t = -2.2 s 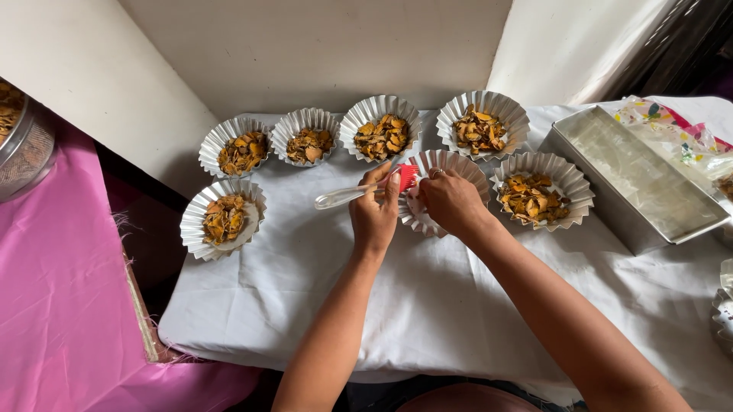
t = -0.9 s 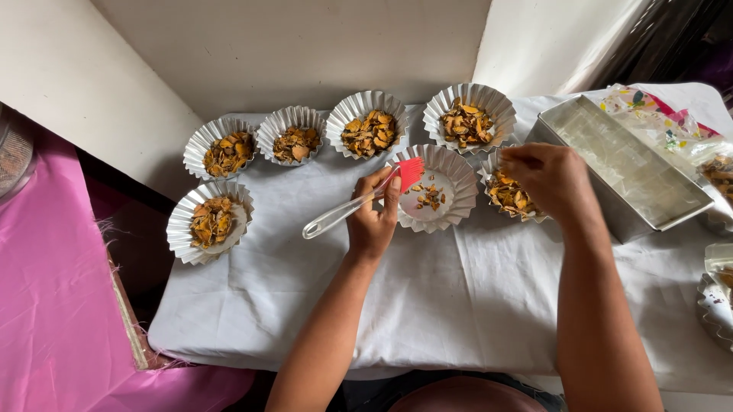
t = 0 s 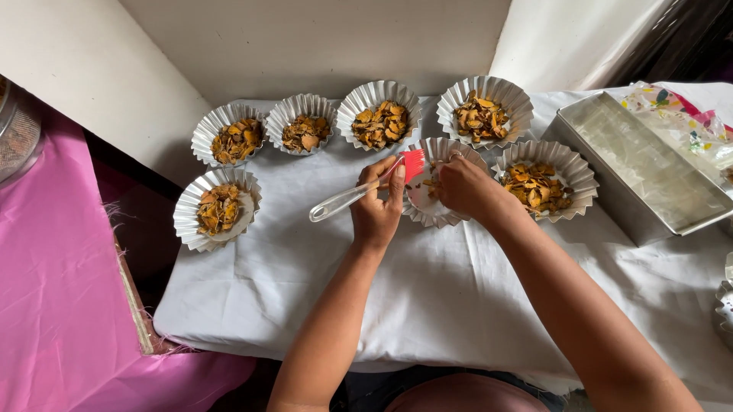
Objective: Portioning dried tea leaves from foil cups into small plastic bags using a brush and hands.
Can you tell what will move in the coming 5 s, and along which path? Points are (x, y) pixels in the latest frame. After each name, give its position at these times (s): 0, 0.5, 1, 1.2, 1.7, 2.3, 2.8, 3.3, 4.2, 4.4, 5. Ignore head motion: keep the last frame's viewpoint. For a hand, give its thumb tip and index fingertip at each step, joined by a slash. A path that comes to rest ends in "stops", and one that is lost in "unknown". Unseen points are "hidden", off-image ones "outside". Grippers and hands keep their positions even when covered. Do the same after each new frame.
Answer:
red silicone brush with clear handle: (369, 187) (364, 187) (360, 185) (361, 184) (361, 184) (367, 186) (370, 178) (362, 178) (355, 175) stops
left hand: (403, 168)/(394, 158) (396, 167)/(387, 157) (392, 165)/(384, 156) (391, 164)/(383, 157) (392, 164)/(383, 156) (400, 168)/(392, 158) (400, 167)/(398, 162) (395, 164)/(391, 159) (389, 161)/(385, 158) stops
right hand: (441, 197)/(446, 186) (439, 190)/(435, 188) (446, 184)/(438, 182) (443, 179)/(430, 171) (430, 203)/(431, 190) (442, 190)/(439, 182) (449, 167)/(448, 161) (500, 159)/(501, 151) (441, 191)/(434, 181) (444, 195)/(438, 179) (432, 201)/(436, 193)

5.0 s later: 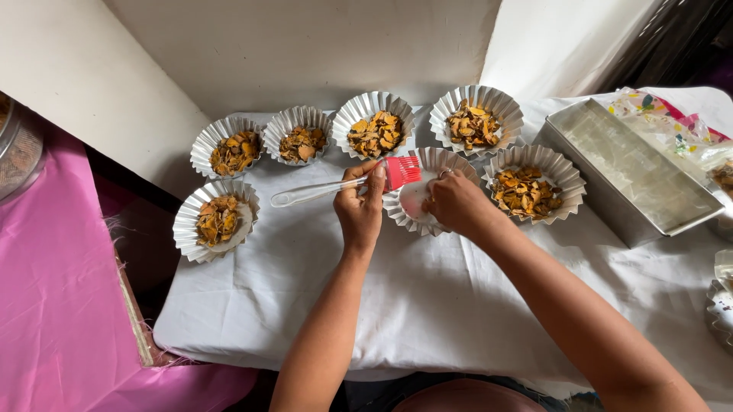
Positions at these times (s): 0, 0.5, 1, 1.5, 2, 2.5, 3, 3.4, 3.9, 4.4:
red silicone brush with clear handle: (349, 184) (351, 184) (355, 188) (356, 187) (355, 187) (354, 189) (326, 192) (330, 194) (269, 198) (260, 126)
left hand: (379, 168)/(376, 165) (384, 169)/(380, 165) (388, 171)/(383, 166) (388, 173)/(383, 168) (389, 172)/(383, 166) (387, 172)/(381, 166) (349, 167)/(341, 157) (356, 169)/(350, 160) (282, 172)/(289, 154) (264, 140)/(252, 131)
right hand: (428, 208)/(431, 199) (426, 200)/(424, 195) (471, 164)/(471, 156) (464, 206)/(464, 202) (447, 199)/(455, 197) (509, 171)/(514, 174) (500, 182)/(492, 172) (452, 243)/(454, 227) (446, 243)/(446, 243) (443, 251)/(445, 241)

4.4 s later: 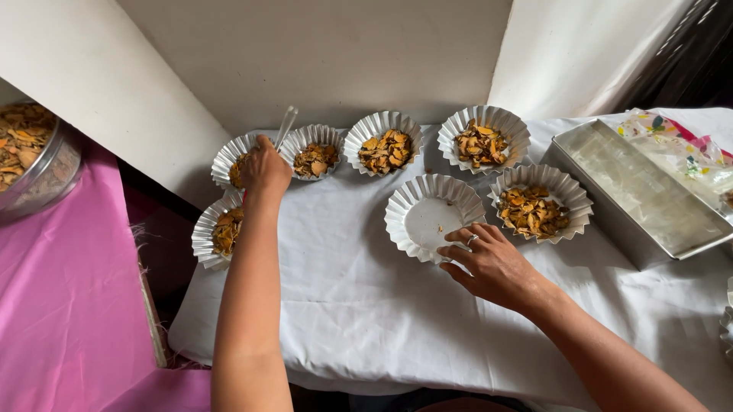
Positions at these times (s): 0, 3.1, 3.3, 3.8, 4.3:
red silicone brush with clear handle: (275, 143) (234, 207) stops
wide fluted foil cup: (435, 217) hidden hidden hidden (674, 350)
fluted foil cup of dried leaves: (541, 204) (530, 205) (527, 208) (390, 208) (394, 205)
left hand: (279, 156)/(268, 147) (508, 245)/(519, 216) (507, 235)/(509, 235) (398, 239)/(397, 243) (396, 236)/(402, 231)

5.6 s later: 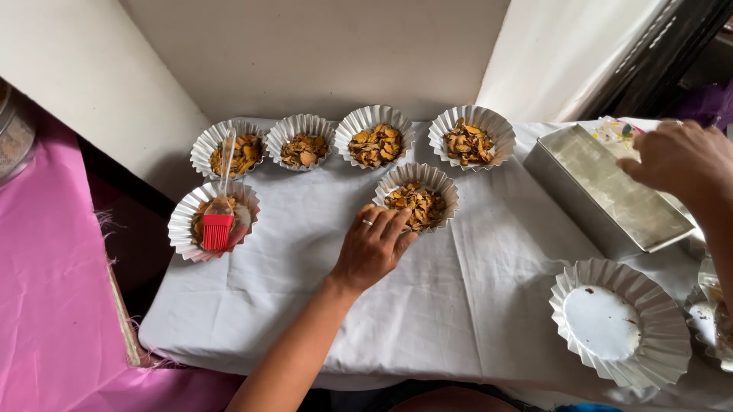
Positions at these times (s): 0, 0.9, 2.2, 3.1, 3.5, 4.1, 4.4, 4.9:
small clear plastic bag: hidden (630, 101) (438, 182) (452, 172) (448, 173) (450, 176) (442, 180) (443, 181)
left hand: (416, 236)/(408, 212) (394, 198)/(392, 190) (440, 211)/(428, 178) (413, 204)/(407, 187) (411, 212)/(414, 195) (426, 178)/(424, 157) (426, 180)/(431, 159) (415, 177)/(430, 157)
right hand: (614, 159)/(634, 151) (666, 97)/(667, 101) (425, 209)/(447, 143) (452, 194)/(463, 141) (446, 197)/(456, 141) (451, 196)/(455, 138) (444, 202)/(443, 143) (439, 205)/(443, 144)

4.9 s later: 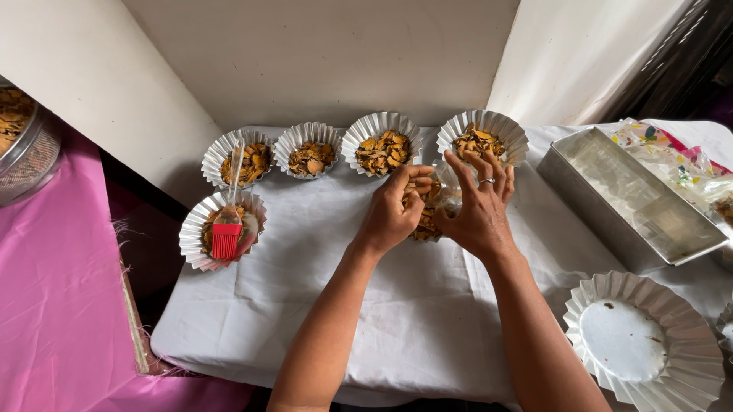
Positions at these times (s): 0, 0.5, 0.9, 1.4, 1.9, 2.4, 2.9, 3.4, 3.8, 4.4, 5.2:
small clear plastic bag: (447, 192) (448, 186) (446, 189) (447, 190) (472, 172) (465, 173) (452, 186) (440, 190) stops
left hand: (417, 188)/(431, 168) (413, 188)/(420, 169) (419, 185)/(420, 173) (433, 185)/(434, 181) (429, 188)/(430, 171) (428, 223)/(426, 200) (421, 183)/(417, 179) (416, 169)/(411, 167) (426, 174)/(426, 177) (418, 173)/(416, 177) (432, 184)/(427, 192)
right hand: (443, 216)/(446, 155) (442, 212)/(454, 150) (443, 213)/(452, 152) (444, 213)/(451, 152) (457, 194)/(487, 136) (448, 201)/(477, 141) (448, 213)/(460, 150) (438, 217)/(446, 154) (436, 212)/(452, 154) (434, 215)/(450, 155) (436, 220)/(443, 157)

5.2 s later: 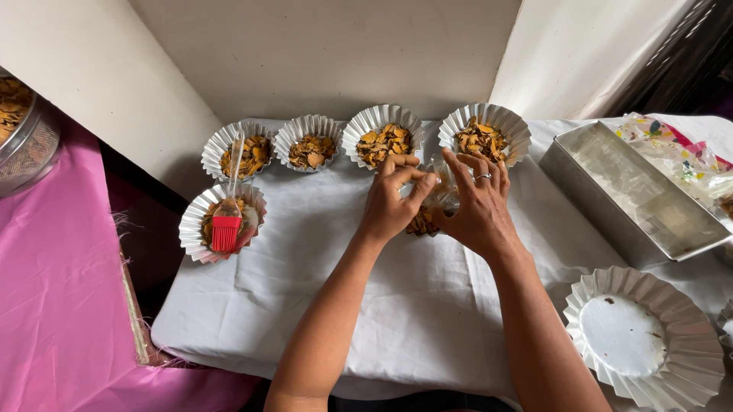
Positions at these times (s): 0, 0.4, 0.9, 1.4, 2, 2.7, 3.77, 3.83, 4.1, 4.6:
small clear plastic bag: (441, 184) (443, 183) (447, 180) (483, 161) (466, 168) (471, 197) (454, 198) stops
left hand: (434, 178)/(429, 186) (446, 198)/(433, 196) (438, 187)/(433, 180) (423, 188)/(428, 175) (426, 219)/(411, 192) (438, 221)/(430, 198) (440, 176)/(437, 161) (444, 178)/(441, 164) stops
right hand: (438, 214)/(446, 151) (440, 213)/(447, 148) (439, 208)/(455, 144) (448, 173)/(506, 131) (439, 189)/(484, 137) (458, 217)/(490, 161) (437, 222)/(467, 166) (439, 219)/(469, 165) stops

